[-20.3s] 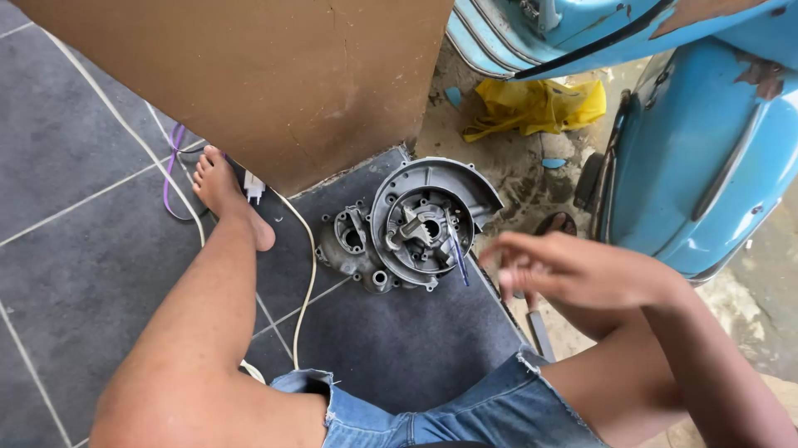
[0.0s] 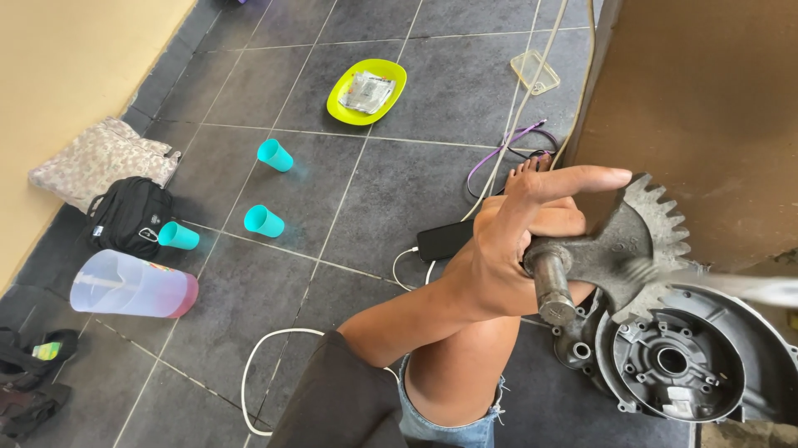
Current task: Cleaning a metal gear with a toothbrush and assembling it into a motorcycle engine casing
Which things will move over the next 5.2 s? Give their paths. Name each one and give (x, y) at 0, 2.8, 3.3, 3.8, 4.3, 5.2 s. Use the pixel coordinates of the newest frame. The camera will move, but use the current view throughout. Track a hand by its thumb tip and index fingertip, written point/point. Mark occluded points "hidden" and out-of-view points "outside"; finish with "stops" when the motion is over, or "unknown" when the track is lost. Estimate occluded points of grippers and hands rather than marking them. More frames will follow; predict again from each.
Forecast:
metal sector gear with shaft: (611, 255) (614, 277) (622, 287) (620, 285) (624, 288) (626, 287)
blue and white toothbrush: hidden hidden outside outside (779, 327) outside
left hand: (609, 282)/(602, 186) (620, 295)/(612, 201) (620, 309)/(622, 236) (654, 296)/(641, 216) (642, 301)/(651, 222) (629, 273)/(652, 217)

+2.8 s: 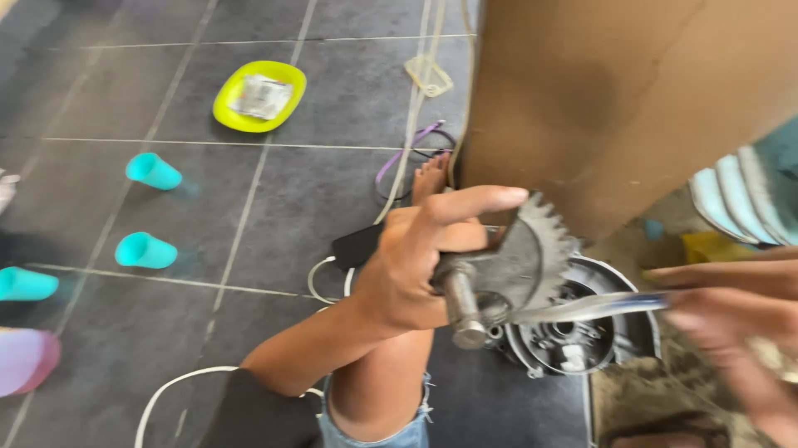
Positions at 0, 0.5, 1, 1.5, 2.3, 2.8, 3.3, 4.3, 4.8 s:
metal sector gear with shaft: (509, 269) (516, 277) (514, 275) (518, 278) (520, 276) (516, 276) (522, 276) (532, 291) (539, 306)
blue and white toothbrush: hidden (673, 272) (671, 269) (635, 286) (738, 231) (696, 246) (686, 261) (670, 289) (713, 285)
left hand: (516, 284)/(499, 198) (517, 299)/(512, 229) (542, 281)/(524, 209) (534, 287)/(532, 214) (521, 263)/(533, 210) (528, 263)/(526, 208) (537, 266)/(535, 203) (551, 284)/(561, 226) (529, 279)/(577, 249)

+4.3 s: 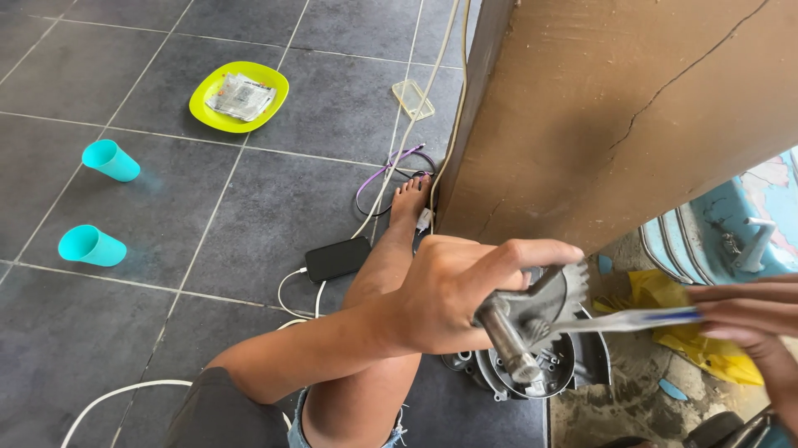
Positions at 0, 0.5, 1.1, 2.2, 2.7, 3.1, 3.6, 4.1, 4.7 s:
metal sector gear with shaft: (534, 314) (537, 329) (534, 332) (528, 363) (666, 414) (603, 352) (599, 342) (588, 322) (600, 330)
blue and white toothbrush: (626, 321) (658, 320) (663, 318) (643, 366) (723, 435) (660, 362) (639, 372) (609, 368) (656, 358)
left hand: (550, 308)/(565, 256) (525, 303)/(576, 277) (535, 309)/(579, 282) (544, 364)/(571, 291) (658, 421)/(746, 358) (566, 345)/(629, 331) (585, 344)/(632, 319) (549, 315)/(616, 295) (566, 323)/(622, 306)
right hand: (715, 325)/(695, 312) (745, 331)/(731, 306) (768, 309)/(750, 294) (761, 393)/(721, 369) outside (721, 379)/(715, 378) (682, 388)/(683, 384) (655, 383)/(665, 377) (701, 379)/(711, 371)

